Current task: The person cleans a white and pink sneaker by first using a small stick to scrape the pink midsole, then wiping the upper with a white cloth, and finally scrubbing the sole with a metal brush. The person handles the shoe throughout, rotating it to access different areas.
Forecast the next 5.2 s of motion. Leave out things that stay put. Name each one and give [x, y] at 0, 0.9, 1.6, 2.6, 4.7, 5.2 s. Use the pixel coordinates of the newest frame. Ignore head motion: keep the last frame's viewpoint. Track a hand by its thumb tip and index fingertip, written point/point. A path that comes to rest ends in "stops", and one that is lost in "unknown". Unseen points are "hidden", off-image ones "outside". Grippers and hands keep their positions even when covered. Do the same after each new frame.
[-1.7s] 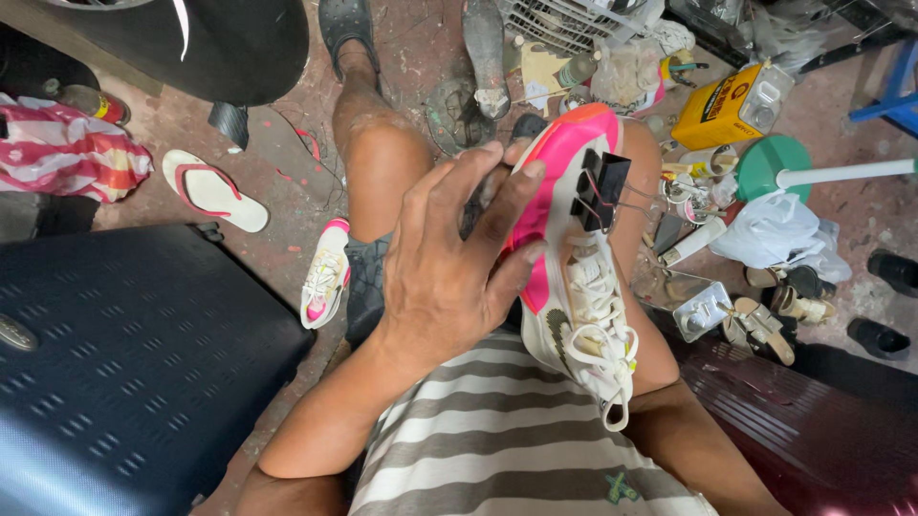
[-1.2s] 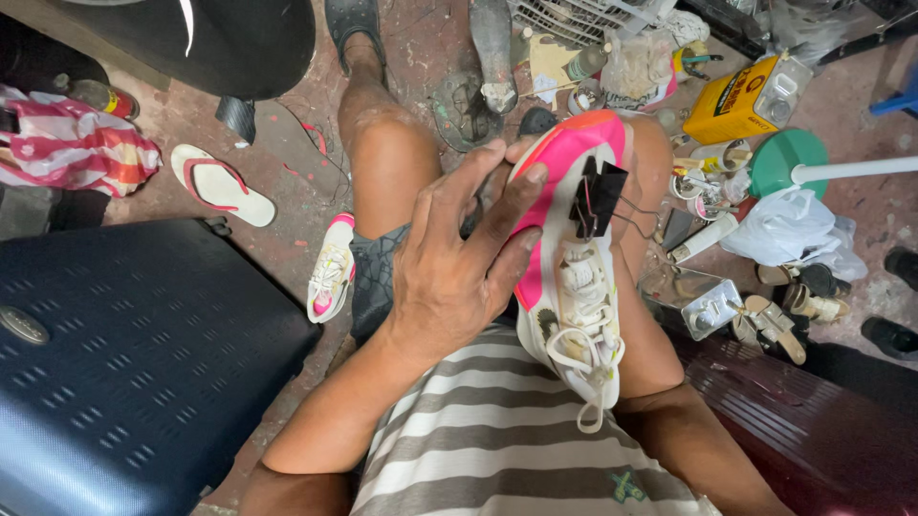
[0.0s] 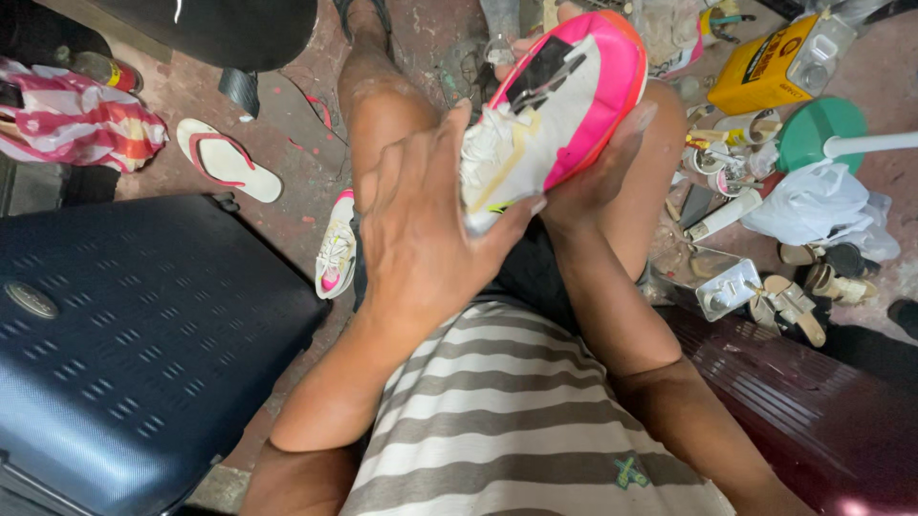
white and pink sneaker with black binder clip: [528, 129] [527, 141] [444, 109] [426, 126] [292, 156] [290, 150]
left hand: [528, 202]/[460, 107] [524, 172]/[482, 136] [447, 133]/[427, 103] [435, 154]/[435, 135] [311, 154]/[293, 166] [306, 163]/[286, 169]
right hand: [661, 110]/[563, 39] [662, 125]/[564, 54] [675, 104]/[627, 53] [648, 159]/[630, 150] unknown

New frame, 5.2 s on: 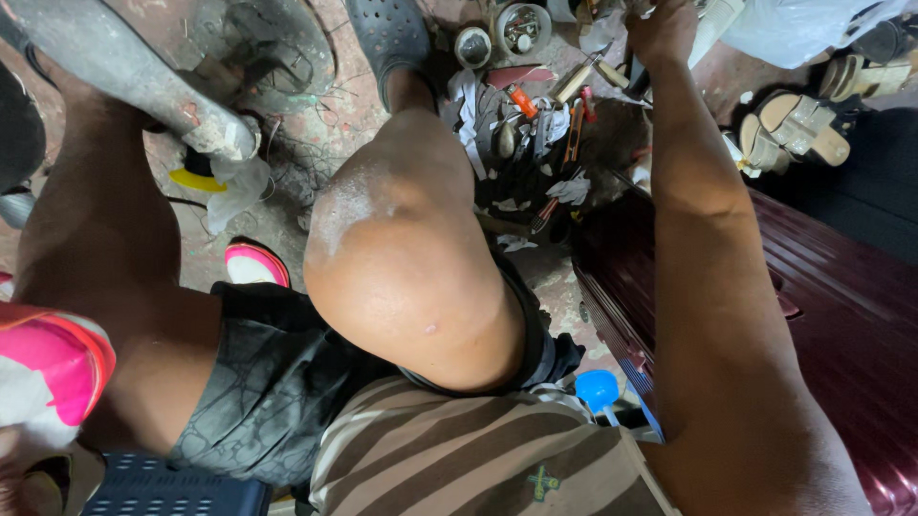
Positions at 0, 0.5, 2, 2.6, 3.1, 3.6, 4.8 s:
white and pink sneaker with black binder clip: [43, 398] [17, 431] [41, 489] [63, 469] [77, 463] [63, 494] [105, 423]
silver metal bulldog clip: hidden hidden [376, 200] outside outside [95, 500] [34, 396]
left hand: [72, 403]/[59, 413] [61, 386]/[21, 402] [88, 494]/outside [113, 475]/[53, 491] [134, 464]/[94, 479] [130, 495]/[99, 512] outside

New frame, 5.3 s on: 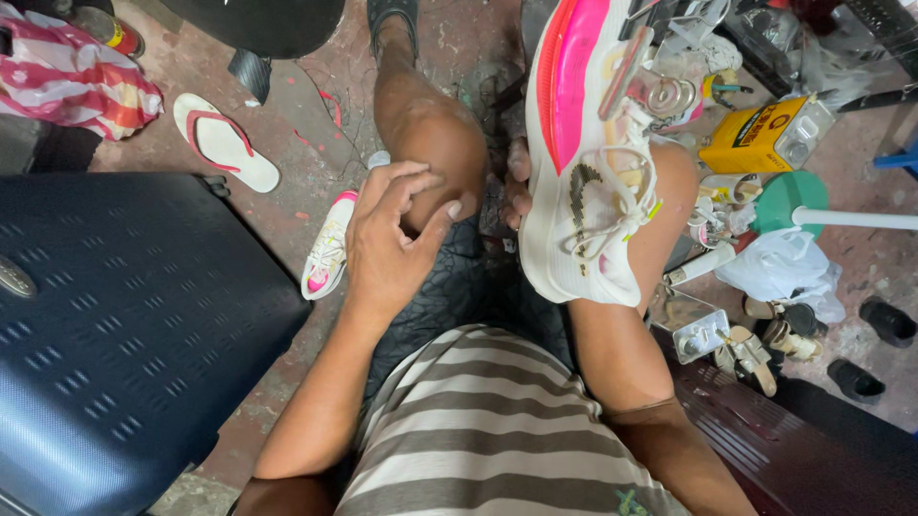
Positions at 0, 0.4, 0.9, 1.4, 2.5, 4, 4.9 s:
white and pink sneaker with black binder clip: [591, 151] [590, 158] [524, 133] [317, 154] [279, 199] hidden hidden
white and pink sneaker: [330, 248] [330, 248] [330, 248] [330, 248] [330, 248] [339, 121] [545, 205]
silver metal bulldog clip: [643, 86] [640, 133] [555, 86] hidden hidden hidden hidden
left hand: [451, 208]/[429, 170] [455, 217]/[417, 156] [509, 289]/[440, 172] [303, 227]/[273, 178] [292, 226]/[256, 231] [290, 186]/[285, 179] [466, 193]/[388, 78]
right hand: [620, 137]/[542, 134] [619, 137]/[525, 136] [606, 150]/[500, 128] [533, 157]/[500, 123] [490, 164]/[487, 159] [453, 235]/[455, 185] [522, 177]/[453, 146]

